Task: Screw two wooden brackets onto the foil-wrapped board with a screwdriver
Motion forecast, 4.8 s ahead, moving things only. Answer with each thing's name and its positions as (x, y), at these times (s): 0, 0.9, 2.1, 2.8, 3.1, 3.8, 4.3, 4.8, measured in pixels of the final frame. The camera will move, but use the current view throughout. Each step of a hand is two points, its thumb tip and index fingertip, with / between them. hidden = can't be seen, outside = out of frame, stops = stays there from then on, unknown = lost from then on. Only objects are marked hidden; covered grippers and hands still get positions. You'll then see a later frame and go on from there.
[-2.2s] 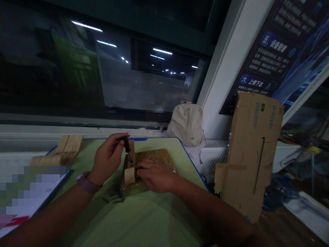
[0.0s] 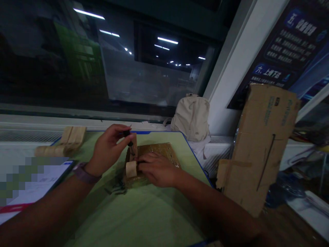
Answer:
black-handled screwdriver: (131, 143) (131, 142) (132, 140) (134, 139) (132, 139) (131, 139) (132, 139) (134, 137)
left hand: (133, 135)/(130, 129) (133, 134)/(131, 129) (132, 134)/(136, 124) (138, 132)/(137, 128) (134, 131)/(135, 129) (132, 128)/(134, 125) (133, 130)/(134, 126) (133, 131)/(136, 126)

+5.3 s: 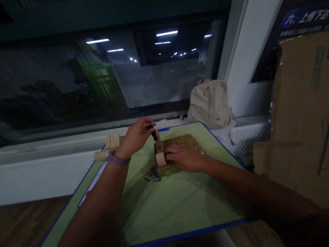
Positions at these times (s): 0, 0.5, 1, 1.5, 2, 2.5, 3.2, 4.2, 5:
left hand: (154, 129)/(153, 125) (156, 128)/(160, 122) (156, 127)/(160, 123) (155, 127)/(157, 125) (156, 128)/(157, 129) (157, 129)/(158, 126) (156, 126)/(158, 125) (159, 128)/(159, 126) (158, 127)/(159, 122)

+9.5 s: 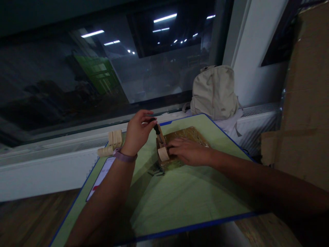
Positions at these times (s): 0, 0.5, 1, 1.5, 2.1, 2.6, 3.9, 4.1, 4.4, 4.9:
left hand: (157, 121)/(155, 116) (157, 121)/(157, 118) (156, 121)/(159, 118) (156, 121)/(158, 119) (156, 122)/(155, 118) (156, 122)/(159, 119) (159, 124)/(159, 119) (158, 124)/(158, 120) (161, 122)/(158, 116) (159, 121)/(163, 116)

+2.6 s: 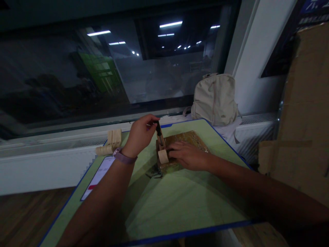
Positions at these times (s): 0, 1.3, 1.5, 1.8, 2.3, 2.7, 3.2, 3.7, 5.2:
black-handled screwdriver: (159, 131) (159, 133) (158, 132) (160, 133) (159, 133) (159, 132) (167, 124) (166, 123) (170, 124)
left hand: (157, 124)/(160, 121) (160, 126)/(160, 121) (159, 126)/(159, 122) (162, 125)/(160, 119) (160, 124)/(164, 119) (159, 123)/(161, 115) (167, 125)/(171, 120) (167, 124)/(171, 119) (169, 126)/(172, 121)

